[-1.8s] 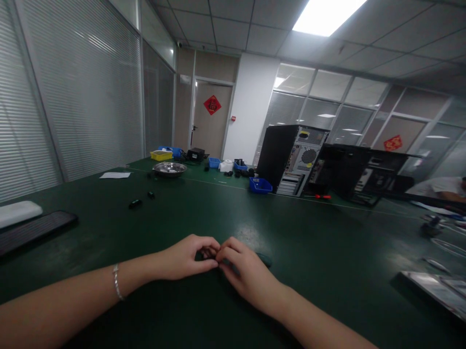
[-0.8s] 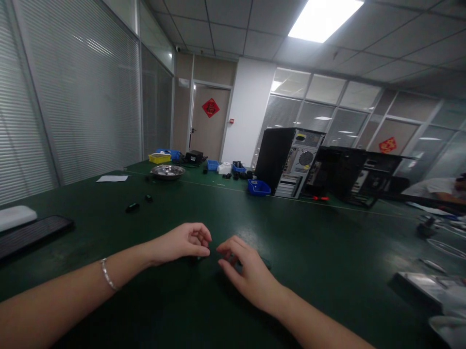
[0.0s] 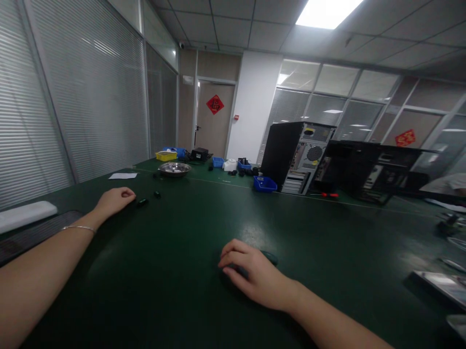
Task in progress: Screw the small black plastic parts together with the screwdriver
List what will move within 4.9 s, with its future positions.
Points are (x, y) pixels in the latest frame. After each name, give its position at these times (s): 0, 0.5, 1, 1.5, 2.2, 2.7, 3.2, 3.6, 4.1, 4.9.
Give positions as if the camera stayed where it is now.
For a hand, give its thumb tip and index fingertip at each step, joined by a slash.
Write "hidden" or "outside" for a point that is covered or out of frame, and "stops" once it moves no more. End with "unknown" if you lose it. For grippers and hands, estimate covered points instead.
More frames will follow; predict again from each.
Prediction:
green-handled screwdriver: (267, 256) (254, 253) (257, 241) (251, 242) (255, 249) (251, 249) (251, 250) (252, 250) (253, 247) (255, 244)
small black plastic part: (157, 194) (157, 192) (211, 223) (231, 247) (228, 249) stops
left hand: (137, 197)/(133, 198) (161, 191)/(152, 191) (209, 229)/(218, 224) (226, 257)/(230, 245) (227, 252)/(229, 249) (226, 252)/(227, 249) (227, 251)/(228, 248) (227, 251)/(228, 248) (228, 254)/(229, 247) (227, 259)/(233, 247)
right hand: (228, 273)/(219, 272) (252, 253)/(245, 243) (253, 247)/(248, 243) (245, 248)/(240, 240) (250, 251)/(241, 248) (248, 256)/(240, 252) (246, 254)/(237, 249) (245, 252)/(237, 249) (246, 250)/(237, 246) (248, 247)/(239, 241)

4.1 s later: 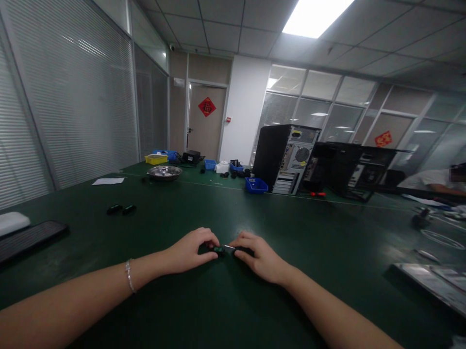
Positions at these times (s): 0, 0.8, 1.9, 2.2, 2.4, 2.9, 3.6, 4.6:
left hand: (218, 258)/(220, 251) (217, 264)/(224, 251) (219, 265)/(217, 255) (220, 265)/(217, 256) (219, 264)/(216, 255) (217, 272)/(220, 247) (213, 240)/(213, 241) (217, 265)/(223, 259)
right hand: (237, 253)/(228, 250) (238, 250)/(229, 244) (234, 262)/(221, 257) (233, 263)/(221, 258) (232, 262)/(219, 259) (237, 252)/(228, 248) (238, 253)/(229, 247) (231, 245)/(230, 235)

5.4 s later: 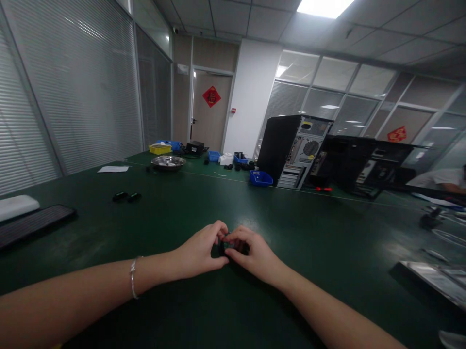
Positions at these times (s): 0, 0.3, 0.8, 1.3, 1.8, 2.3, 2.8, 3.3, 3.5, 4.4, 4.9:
green-handled screwdriver: (242, 248) (242, 248) (242, 248) (242, 248) (242, 248) (242, 248) (242, 248) (251, 236) (253, 233) (257, 248) (247, 248)
small black plastic part: (221, 249) (221, 250) (225, 250) (226, 249) (218, 236) (143, 178) (141, 188) stops
small black plastic part: (134, 197) (134, 197) (134, 197) (134, 197) (134, 197) (138, 196) (141, 194) (144, 193) (198, 208) (218, 239) (217, 237)
left hand: (228, 263)/(230, 239) (230, 263)/(230, 239) (230, 263)/(231, 241) (231, 263)/(232, 243) (222, 245)/(224, 225) (152, 185)/(147, 176) (150, 191)/(144, 183) (152, 198)/(148, 193) (197, 213)/(198, 209) (208, 237)/(214, 240) (211, 239)/(213, 241)
right hand: (229, 253)/(223, 245) (230, 256)/(224, 248) (230, 256)/(225, 246) (228, 256)/(227, 249) (242, 235)/(240, 212) (259, 220)/(266, 194) (252, 223)/(247, 218) (244, 238)/(237, 228) (245, 235)/(238, 227) (241, 249)/(230, 236) (239, 251)/(227, 240)

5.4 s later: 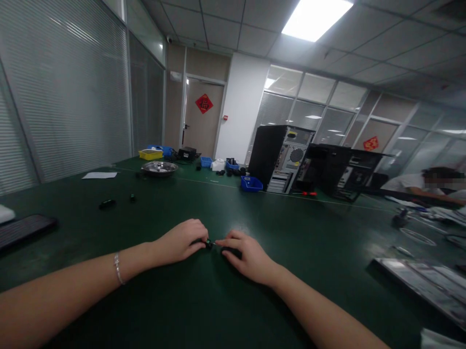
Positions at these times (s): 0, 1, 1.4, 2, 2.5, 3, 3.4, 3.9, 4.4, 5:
green-handled screwdriver: (232, 251) (229, 247) (230, 244) (229, 246) (229, 247) (229, 242) (232, 242) (238, 240) (240, 242) (234, 251)
small black plastic part: (206, 243) (206, 238) (207, 235) (202, 237) (201, 235) (205, 231) (210, 230) (206, 232) (206, 244) (206, 246)
left hand: (203, 245)/(207, 245) (211, 243)/(213, 240) (211, 239)/(213, 237) (210, 240)/(212, 237) (210, 242)/(213, 236) (211, 237)/(216, 233) (211, 235)/(216, 231) (212, 237)/(217, 227) (206, 235)/(214, 239) (207, 256)/(211, 250)
right hand: (226, 253)/(215, 244) (222, 249)/(210, 240) (222, 246)/(210, 236) (223, 247)/(211, 236) (222, 246)/(211, 237) (222, 245)/(212, 233) (223, 244)/(212, 231) (229, 240)/(220, 228) (231, 242)/(221, 230) (226, 254)/(214, 247)

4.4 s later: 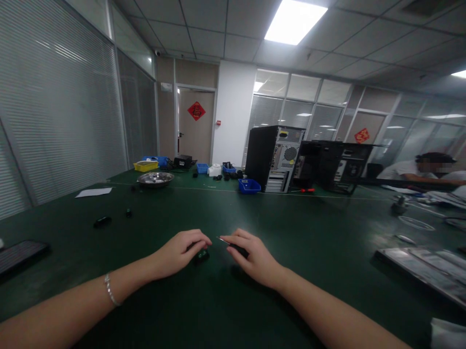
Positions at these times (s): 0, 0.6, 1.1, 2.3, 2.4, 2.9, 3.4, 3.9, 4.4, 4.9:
green-handled screwdriver: (238, 249) (233, 259) (233, 260) (232, 255) (233, 254) (231, 254) (236, 250) (240, 248) (232, 228) (232, 228)
small black plastic part: (202, 256) (203, 258) (206, 257) (207, 252) (207, 252) (208, 250) (206, 255) (209, 265) stops
left hand: (204, 245)/(213, 249) (207, 267)/(211, 260) (211, 262)/(213, 257) (210, 254)/(214, 254) (210, 253)/(213, 255) (210, 251)/(213, 252) (208, 265)/(214, 248) (207, 272)/(216, 255) (203, 265)/(210, 264) (206, 265)/(210, 268)
right hand: (230, 250)/(219, 238) (227, 264)/(214, 257) (227, 264)/(213, 258) (224, 258)/(212, 254) (223, 257)/(211, 255) (222, 255)/(211, 251) (227, 253)/(215, 242) (232, 249)/(223, 245) (221, 270)/(208, 269) (216, 267)/(206, 269)

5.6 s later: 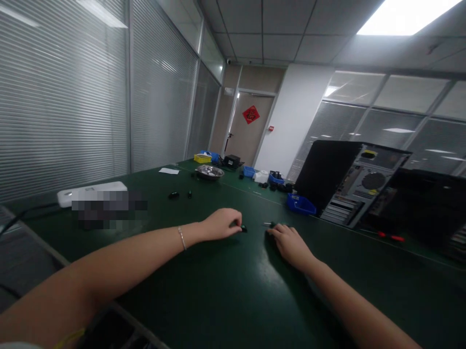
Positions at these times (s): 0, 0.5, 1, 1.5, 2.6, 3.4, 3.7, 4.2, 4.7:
green-handled screwdriver: (274, 226) (274, 220) (289, 234) (337, 273) (297, 275) (299, 292) (297, 293) (300, 289) (300, 288)
small black plastic part: (174, 195) (174, 195) (174, 195) hidden (261, 272) (258, 271) (258, 271) (259, 268) (260, 272)
small black plastic part: (242, 229) (207, 210) (181, 196) stops
left hand: (239, 231)/(238, 228) (189, 198)/(190, 197) (176, 189)/(179, 187) (174, 187)/(176, 184) (263, 282)/(269, 276) (266, 281)/(266, 276) (265, 281)/(266, 276) (265, 281)/(267, 278) (267, 284)/(269, 279)
right hand: (277, 237)/(267, 230) (279, 224)/(269, 213) (286, 232)/(283, 230) (317, 250)/(325, 277) (286, 280)/(276, 269) (291, 300)/(283, 288) (289, 300)/(282, 289) (289, 298)/(284, 288) (288, 296)/(284, 285)

